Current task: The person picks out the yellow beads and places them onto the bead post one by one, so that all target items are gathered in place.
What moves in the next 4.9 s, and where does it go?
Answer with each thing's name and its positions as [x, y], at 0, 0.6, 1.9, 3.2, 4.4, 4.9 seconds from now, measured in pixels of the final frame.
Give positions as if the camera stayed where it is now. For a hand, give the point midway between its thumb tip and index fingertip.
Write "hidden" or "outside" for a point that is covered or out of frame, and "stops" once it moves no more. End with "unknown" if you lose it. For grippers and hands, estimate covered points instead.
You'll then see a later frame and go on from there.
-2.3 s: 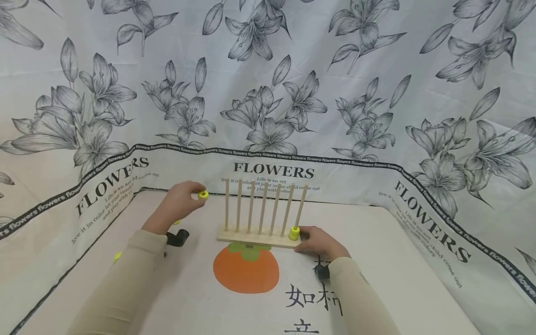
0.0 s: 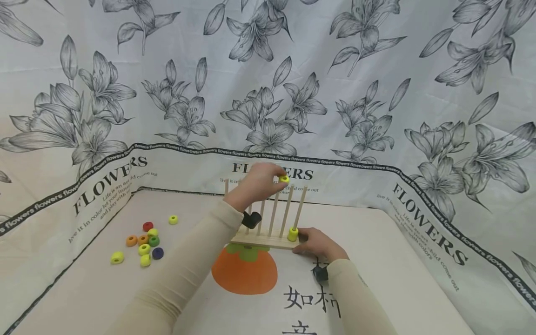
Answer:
yellow bead: [285, 180] [299, 181] [306, 185] [294, 227] stops
left hand: [296, 181] [309, 181] [317, 184] [308, 187] [268, 180] [242, 184]

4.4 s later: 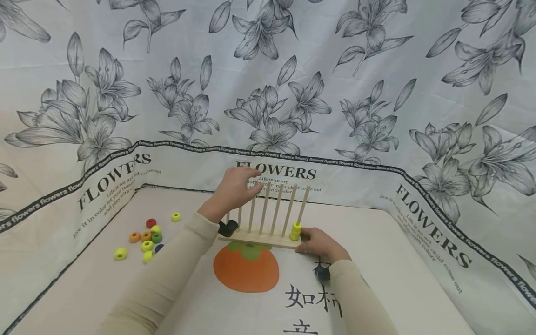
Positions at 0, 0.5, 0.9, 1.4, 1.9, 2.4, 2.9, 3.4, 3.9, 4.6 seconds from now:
left hand: [271, 179] [246, 183] [232, 187] [215, 195] [195, 200] [183, 209] [173, 219] [168, 227] stops

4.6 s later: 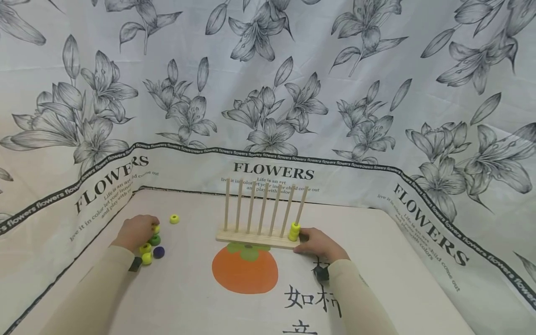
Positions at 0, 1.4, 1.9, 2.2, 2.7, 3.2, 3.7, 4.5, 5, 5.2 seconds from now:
yellow bead: [156, 228] [177, 211] [190, 204] [199, 200] [213, 192] [224, 187] [237, 182] [260, 178] [276, 177] [281, 176]
left hand: [167, 227] [191, 211] [203, 204] [211, 201] [226, 193] [237, 189] [249, 183] [273, 179] [289, 178] [293, 178]

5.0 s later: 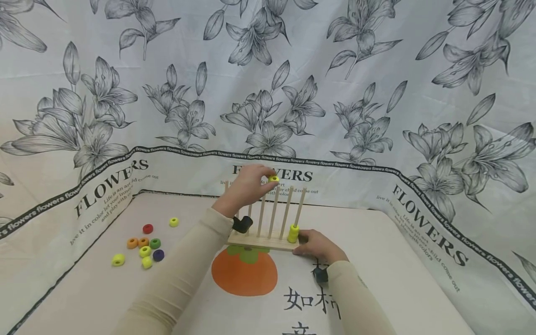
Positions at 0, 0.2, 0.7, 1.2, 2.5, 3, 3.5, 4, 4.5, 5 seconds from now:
yellow bead: [274, 179] [278, 178] [289, 178] [299, 180] [305, 186] [306, 187] [306, 188] stops
left hand: [287, 180] [291, 179] [301, 179] [311, 181] [316, 186] unknown

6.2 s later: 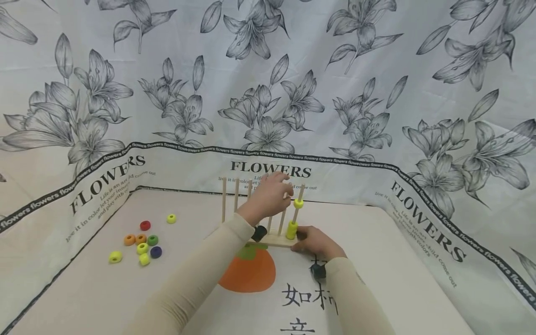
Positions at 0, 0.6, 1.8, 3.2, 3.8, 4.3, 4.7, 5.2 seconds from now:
yellow bead: [142, 248] [142, 248] [142, 248] [144, 247] [148, 239] [161, 228] [175, 223] [192, 218]
left hand: [299, 197] [238, 194] [166, 233] [155, 247] [159, 240] [173, 230] [186, 223] [203, 218]

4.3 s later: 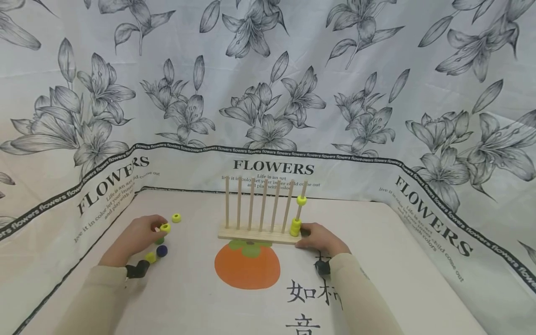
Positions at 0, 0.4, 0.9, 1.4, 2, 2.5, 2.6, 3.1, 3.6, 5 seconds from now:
yellow bead: [165, 227] [178, 222] [195, 217] [213, 213] [239, 209] [258, 206] [262, 205] [276, 201] [287, 196] [304, 179]
left hand: [177, 229] [190, 222] [206, 217] [224, 214] [251, 211] [269, 207] [272, 206] [287, 202] [298, 196] [316, 181]

